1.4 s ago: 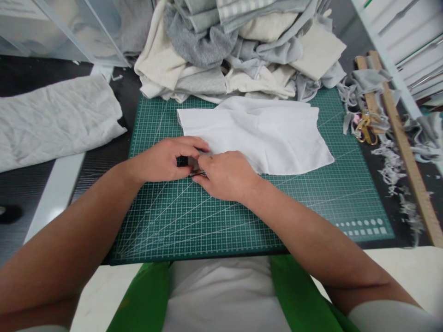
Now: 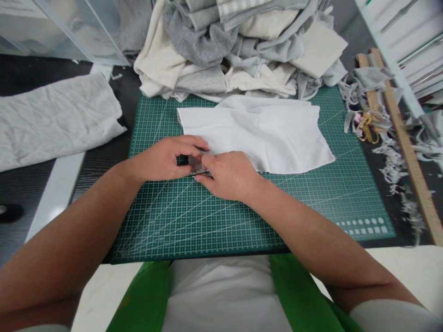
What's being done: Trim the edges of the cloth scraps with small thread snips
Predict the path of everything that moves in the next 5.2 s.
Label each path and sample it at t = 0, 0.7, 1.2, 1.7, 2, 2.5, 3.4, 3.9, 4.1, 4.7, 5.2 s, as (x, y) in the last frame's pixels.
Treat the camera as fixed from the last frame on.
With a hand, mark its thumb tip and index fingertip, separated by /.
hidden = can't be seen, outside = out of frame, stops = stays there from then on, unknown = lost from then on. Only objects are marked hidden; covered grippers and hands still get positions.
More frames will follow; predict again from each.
white cloth scrap: (258, 134) (257, 134) (257, 134) (257, 134) (257, 134) (257, 134) (255, 134) (249, 138) (245, 143) (237, 153) (238, 172)
blue thread snips: (203, 173) (201, 172) (201, 171) (206, 176) (211, 178) (224, 181) (265, 153) (267, 148) (265, 154) (284, 139) (300, 133)
left hand: (195, 167)/(204, 165) (193, 166)/(205, 164) (194, 166)/(205, 164) (192, 165)/(205, 164) (193, 166)/(205, 164) (194, 167)/(205, 165) (206, 170)/(211, 155) (202, 166)/(205, 152) (197, 155)/(200, 146) (195, 153)/(197, 148) (201, 160)/(203, 153)
right hand: (198, 175)/(206, 164) (198, 173)/(205, 164) (199, 173)/(205, 165) (200, 179)/(206, 170) (203, 183)/(209, 172) (214, 188)/(220, 178) (251, 156)/(257, 151) (254, 151)/(259, 144) (247, 158)/(257, 140) (272, 139)/(279, 141) (288, 129)/(285, 125)

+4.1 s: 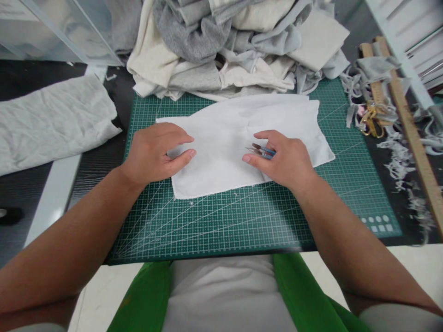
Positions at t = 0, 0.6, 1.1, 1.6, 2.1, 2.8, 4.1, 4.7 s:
white cloth scrap: (241, 141) (233, 152) (235, 171) (235, 169) (228, 141) (216, 128) (204, 124) (199, 123)
blue thread snips: (262, 151) (282, 136) (299, 129) (310, 127) (288, 135) hidden (258, 159) (256, 166)
left hand: (192, 155)/(195, 145) (190, 152)/(192, 147) (195, 159)/(198, 153) (210, 182)/(221, 157) (202, 149)/(197, 126) (202, 159)/(204, 143) (197, 152)/(196, 135) (231, 171)/(242, 167)
right hand: (244, 157)/(255, 138) (269, 136)/(277, 138) (286, 125)/(283, 121) (300, 130)/(299, 146) (273, 136)/(266, 134) (249, 156)/(246, 156) (248, 164)/(252, 155) (248, 171)/(249, 165)

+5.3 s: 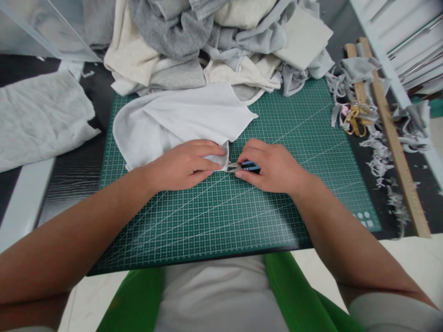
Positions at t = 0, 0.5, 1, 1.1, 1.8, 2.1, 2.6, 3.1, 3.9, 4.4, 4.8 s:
blue thread snips: (244, 167) (240, 168) (239, 168) (239, 168) (238, 168) (238, 167) (239, 167) (237, 168) (235, 169) (234, 168) (231, 169)
right hand: (237, 174)/(239, 165) (233, 174)/(236, 166) (233, 172)/(236, 168) (232, 172)/(237, 168) (232, 172)/(237, 168) (232, 171)/(237, 167) (232, 171)/(237, 169) (230, 172)/(235, 168) (228, 172)/(233, 168) (226, 172)/(232, 168) (224, 172)/(229, 167)

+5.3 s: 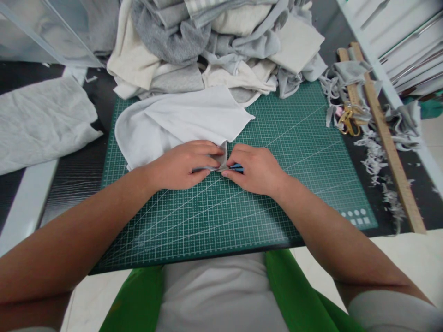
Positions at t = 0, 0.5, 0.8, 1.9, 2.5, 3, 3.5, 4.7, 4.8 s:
blue thread snips: (232, 168) (227, 169) (228, 168) (227, 168) (227, 168) (227, 169) (225, 169) stops

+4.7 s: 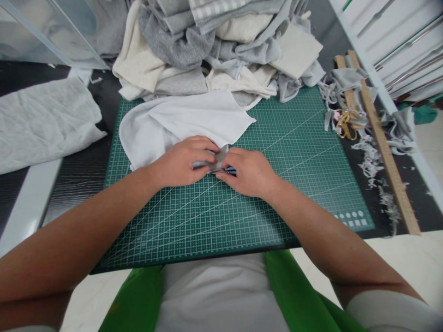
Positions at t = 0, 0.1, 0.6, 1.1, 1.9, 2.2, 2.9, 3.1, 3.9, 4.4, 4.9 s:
white cloth scrap: (183, 124) (184, 124) (183, 124) (184, 124) (183, 124) (184, 124) (183, 124) (183, 124) (185, 123) (187, 123) (193, 123)
blue thread snips: (226, 171) (224, 171) (225, 170) (224, 170) (225, 170) (224, 171) (224, 171) (222, 170) (225, 171) (238, 166) (247, 162)
left hand: (210, 166)/(217, 167) (209, 166)/(216, 167) (210, 166)/(216, 167) (210, 166)/(216, 167) (207, 165)/(217, 166) (207, 165)/(216, 167) (208, 165)/(216, 166) (208, 165)/(216, 167) (200, 164)/(212, 161) (209, 165)/(218, 158) (218, 163)/(227, 158)
right hand: (219, 174)/(224, 170) (219, 173)/(224, 170) (219, 174)/(225, 171) (219, 173)/(224, 170) (218, 174)/(223, 171) (217, 174)/(221, 170) (217, 174)/(222, 171) (215, 174)/(220, 170) (217, 172)/(224, 171) (228, 170)/(233, 165) (236, 165)/(240, 160)

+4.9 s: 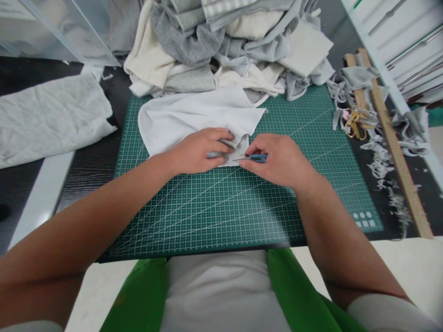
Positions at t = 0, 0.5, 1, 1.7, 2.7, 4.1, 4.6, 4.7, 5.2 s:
blue thread snips: (253, 159) (241, 168) (248, 166) (246, 167) (247, 165) (240, 167) stops
left hand: (224, 159)/(233, 155) (215, 155)/(220, 156) (211, 161)/(217, 155) stops
right hand: (243, 162)/(247, 157) (231, 176)/(235, 170) (240, 170)/(242, 166) (236, 171)/(241, 168) (237, 169)/(241, 167) (233, 171)/(239, 167) (233, 170)/(240, 169) (234, 170)/(240, 169) (233, 171)/(237, 165)

